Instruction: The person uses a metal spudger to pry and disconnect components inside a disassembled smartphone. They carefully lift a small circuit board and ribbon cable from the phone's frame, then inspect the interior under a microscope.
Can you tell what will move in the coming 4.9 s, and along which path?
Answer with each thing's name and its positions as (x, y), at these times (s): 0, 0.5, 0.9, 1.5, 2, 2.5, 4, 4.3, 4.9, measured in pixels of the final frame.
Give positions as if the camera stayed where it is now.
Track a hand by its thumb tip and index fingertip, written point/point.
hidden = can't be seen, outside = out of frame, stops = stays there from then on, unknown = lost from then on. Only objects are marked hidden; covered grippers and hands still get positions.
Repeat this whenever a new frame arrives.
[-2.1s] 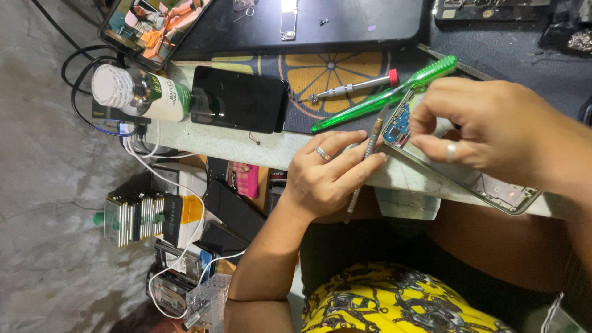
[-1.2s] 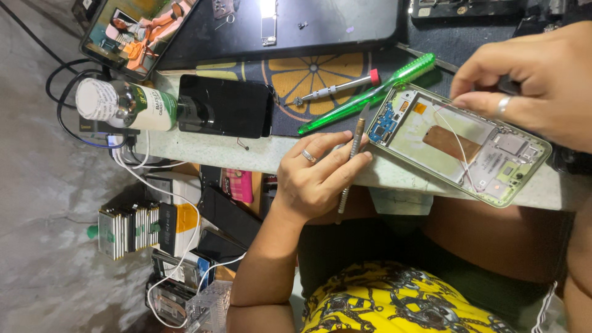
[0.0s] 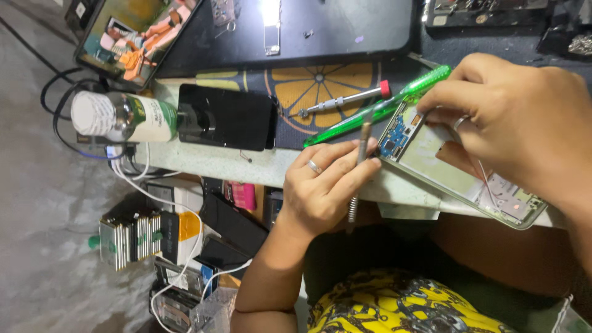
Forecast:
light green disassembled smartphone frame: (459, 168) (463, 170) (468, 176) (465, 171) (466, 170) (467, 170) (474, 172) (474, 172) (468, 173)
metal spudger with ridged handle: (359, 172) (358, 155) (356, 160) (362, 157) (370, 159) stops
thin white antenna cable: (482, 171) (467, 162) (504, 177) hidden hidden (551, 159) hidden hidden hidden
left hand: (364, 173)/(374, 157) (364, 164)/(371, 152) (362, 157)/(366, 148) (363, 160)/(373, 152) (364, 161)/(381, 152) (361, 155)/(377, 149) (368, 158)/(383, 154) (368, 159)/(383, 153) (366, 164)/(380, 156)
right hand: (442, 127)/(430, 104) (439, 112)/(423, 102) (441, 109)/(426, 102) (461, 106)/(423, 100) (452, 119)/(460, 84) (490, 93)/(494, 59) (476, 112)/(489, 86) (467, 112)/(483, 78) (440, 95)/(459, 40)

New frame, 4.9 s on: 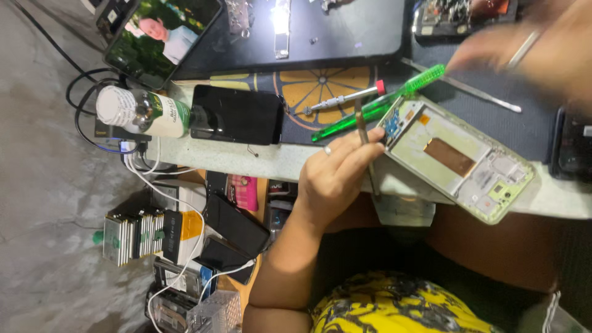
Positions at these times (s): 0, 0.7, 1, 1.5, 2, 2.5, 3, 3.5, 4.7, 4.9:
light green disassembled smartphone frame: (455, 158) (446, 158) (424, 156) (397, 109) (375, 91) (380, 101) (396, 107) stops
metal spudger with ridged handle: (367, 151) (357, 157) (328, 178) (288, 102) (289, 78) (298, 78) (309, 80) (313, 81) (317, 81) (317, 83)
left hand: (364, 154)/(376, 144) (366, 160)/(369, 152) (349, 171)/(341, 171) (295, 91)/(287, 88) (306, 81)/(287, 75) (314, 82)/(297, 70) (320, 83)/(307, 70) (319, 84)/(311, 71) (324, 86)/(313, 71) (324, 87)/(312, 72)
right hand: (428, 90)/(443, 44) (446, 106)/(412, 71) (421, 131)/(434, 115) (445, 112)/(424, 74) (434, 129)/(416, 72) (429, 140)/(410, 84) (451, 149)/(437, 86) (453, 149)/(432, 83) stops

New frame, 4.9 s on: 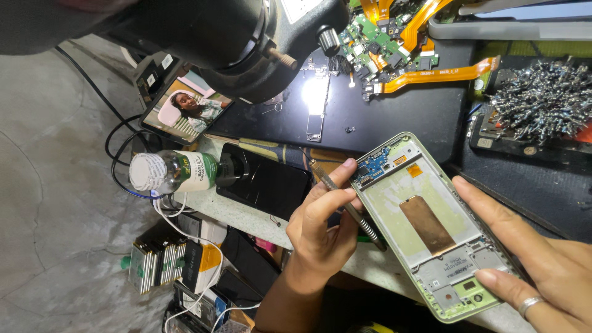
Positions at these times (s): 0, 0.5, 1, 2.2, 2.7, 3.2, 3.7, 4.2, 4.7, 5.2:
light green disassembled smartphone frame: (432, 227) (438, 221) (487, 182) (440, 259) (456, 238) (441, 255) (446, 242) stops
metal spudger with ridged handle: (348, 203) (336, 235) outside (410, 252) (404, 248) (405, 240) stops
red-capped precision screwdriver: (376, 229) (376, 229) (376, 229) (376, 229) (376, 229) (388, 209) (334, 286) (371, 307) (373, 318) (376, 315)
left hand: (354, 192)/(344, 188) (354, 198)/(340, 205) (340, 225)/(341, 228) (374, 221)/(381, 214) (353, 202)/(366, 195) (360, 186)/(372, 171) (343, 240)/(288, 232) (381, 248)/(351, 256) (385, 256)/(356, 268) (387, 252)/(356, 263)
right hand: (487, 271)/(474, 193) (439, 297)/(464, 174) (467, 254)/(524, 156) (469, 286)/(453, 214) (495, 233)/(485, 193) (436, 301)/(440, 209) (441, 282)/(436, 192) stops

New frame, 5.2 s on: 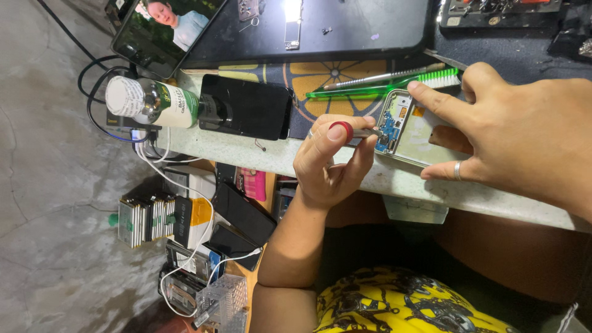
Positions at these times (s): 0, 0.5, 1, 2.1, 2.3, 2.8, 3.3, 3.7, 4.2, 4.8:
red-capped precision screwdriver: (361, 132) (372, 135) (379, 134) (389, 124) (376, 122) (380, 127) (377, 126) (376, 122) (352, 111) (338, 115)
left hand: (375, 135)/(340, 120) (383, 136)/(368, 128) (381, 140)/(371, 128) (382, 136)/(369, 121) (396, 137)/(362, 108) (394, 132)/(371, 115) (391, 132)/(367, 113) (393, 128)/(369, 113) (376, 116)/(323, 89) (370, 120)/(303, 99)
right hand: (429, 178)/(419, 91) (429, 179)/(419, 90) (429, 179)/(417, 89) (429, 178)/(419, 90) (427, 182)/(417, 93) (429, 181)/(421, 90) (429, 182)/(421, 89) (430, 182)/(422, 91) (426, 169)/(422, 88) (421, 131)/(430, 123)

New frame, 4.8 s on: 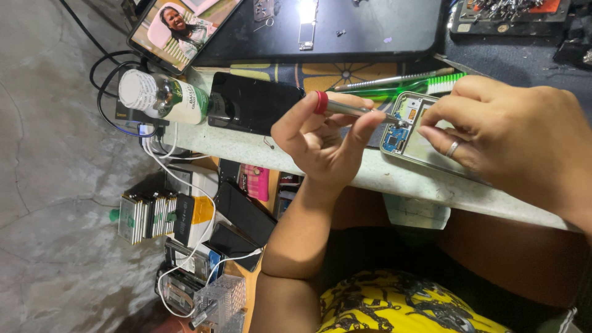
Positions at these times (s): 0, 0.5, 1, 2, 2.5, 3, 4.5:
light green disassembled smartphone frame: (430, 143) (429, 144) (459, 143) (430, 140) (435, 139) (429, 136) (428, 135)
metal spudger with ridged handle: (393, 80) (393, 80) (393, 80) (393, 80) (385, 77) (292, 152) (357, 207)
red-capped precision screwdriver: (352, 109) (354, 108) (327, 127) (371, 110) (341, 121) stops
left hand: (377, 119)/(314, 96) (381, 116)/(320, 93) (335, 127)/(311, 122) (359, 86)/(366, 77) (355, 72)/(355, 70) (305, 149)/(286, 132) (380, 182)/(374, 185)
right hand: (426, 132)/(435, 124) (418, 128)/(426, 116) (484, 71)/(488, 58) (422, 141)/(416, 102) (424, 138)/(422, 101) (421, 144)/(418, 101) (431, 144)/(412, 117)

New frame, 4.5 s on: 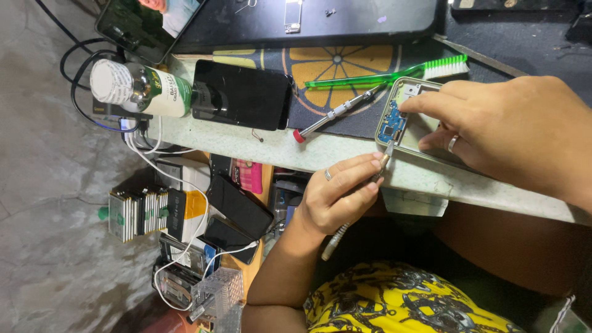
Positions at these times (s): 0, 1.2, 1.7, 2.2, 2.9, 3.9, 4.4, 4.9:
metal spudger with ridged handle: (354, 209) (345, 199) (341, 196) (340, 191) (359, 191) (392, 206) (414, 207) (321, 178)
left hand: (378, 178)/(372, 183) (375, 172)/(366, 173) (377, 172)/(364, 170) (379, 165)/(361, 161) (393, 155)/(375, 154) (408, 159)/(401, 159) (416, 175)/(411, 165) (357, 163)/(341, 153)
right hand: (432, 136)/(411, 108) (425, 143)/(415, 109) (425, 143)/(416, 110) (422, 143)/(428, 92) (421, 144)/(417, 100) stops

